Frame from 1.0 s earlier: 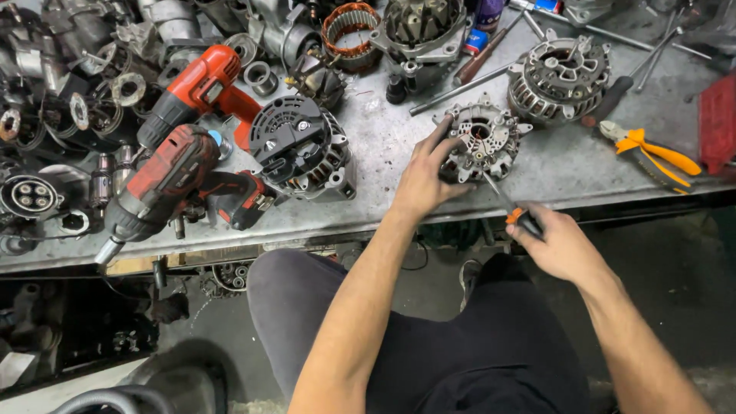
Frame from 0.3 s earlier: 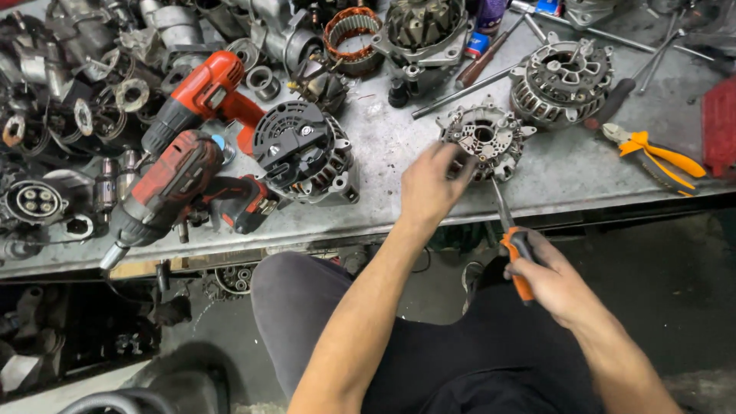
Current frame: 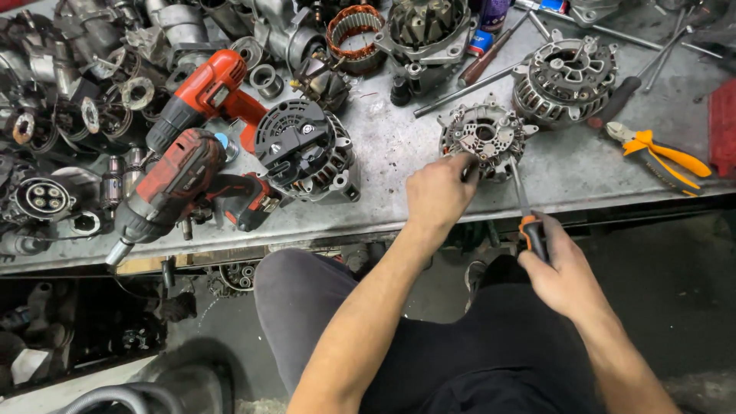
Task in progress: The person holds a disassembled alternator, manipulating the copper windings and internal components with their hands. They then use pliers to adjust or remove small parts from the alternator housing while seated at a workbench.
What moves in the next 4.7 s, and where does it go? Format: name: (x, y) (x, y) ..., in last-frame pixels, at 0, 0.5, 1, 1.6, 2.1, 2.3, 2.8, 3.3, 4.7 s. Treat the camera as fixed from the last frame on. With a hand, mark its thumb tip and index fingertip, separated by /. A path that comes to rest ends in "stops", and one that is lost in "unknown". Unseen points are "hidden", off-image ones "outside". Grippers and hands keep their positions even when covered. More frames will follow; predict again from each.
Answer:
disassembled silver alternator housing: (483, 140) (480, 142) (475, 140) (470, 142) (469, 145) (469, 145) (467, 143) (477, 139) (475, 138)
orange and grey needle-nose pliers: (528, 219) (513, 217) (518, 218) (528, 161) (520, 158) (516, 158) (523, 151) (571, 163) (532, 247)
left hand: (478, 171)/(472, 160) (491, 182)/(482, 146) (489, 173)/(484, 154) (466, 176)/(459, 157) (461, 184)/(462, 163) (463, 185)/(462, 164) (434, 182)/(425, 139) (463, 161)/(453, 149) (454, 166)/(440, 119)
right hand: (525, 257)/(532, 216) (510, 253)/(526, 209) (518, 255)/(530, 208) (495, 188)/(534, 155) (495, 174)/(519, 150) (497, 173)/(517, 152) (499, 164)/(522, 142) (549, 176)/(563, 161) (524, 259)/(520, 251)

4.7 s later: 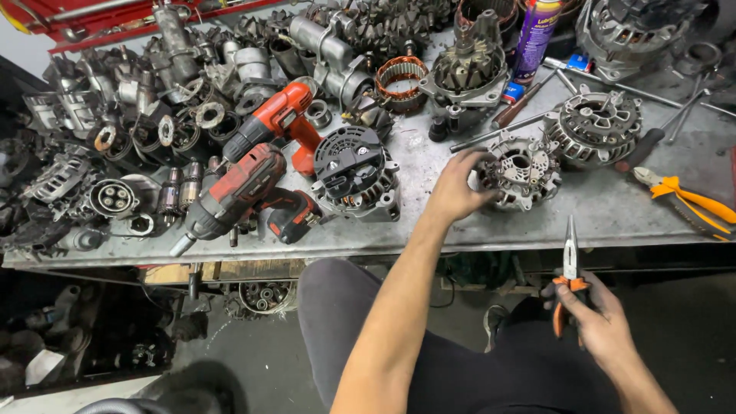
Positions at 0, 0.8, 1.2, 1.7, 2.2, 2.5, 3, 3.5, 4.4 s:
disassembled silver alternator housing: (519, 170) (534, 182) stops
orange and grey needle-nose pliers: (569, 277) (535, 278) (517, 268) (520, 261) (545, 267) (546, 263) (566, 256) (565, 269) (627, 260)
left hand: (497, 194)/(487, 152) (507, 170)/(500, 161) (504, 182)/(500, 164) (507, 205)/(501, 164) (512, 211)/(501, 175) (516, 212)/(499, 173) (521, 208)/(518, 177) (541, 191)/(529, 191) (543, 195)/(530, 191)
right hand: (562, 287)/(557, 281) (536, 285)/(523, 279) (516, 272)/(505, 271) (520, 264)/(506, 265) (545, 274)/(530, 268) (542, 271)/(533, 267) (578, 250)/(552, 260) (573, 268)/(547, 275) (614, 275)/(620, 273)

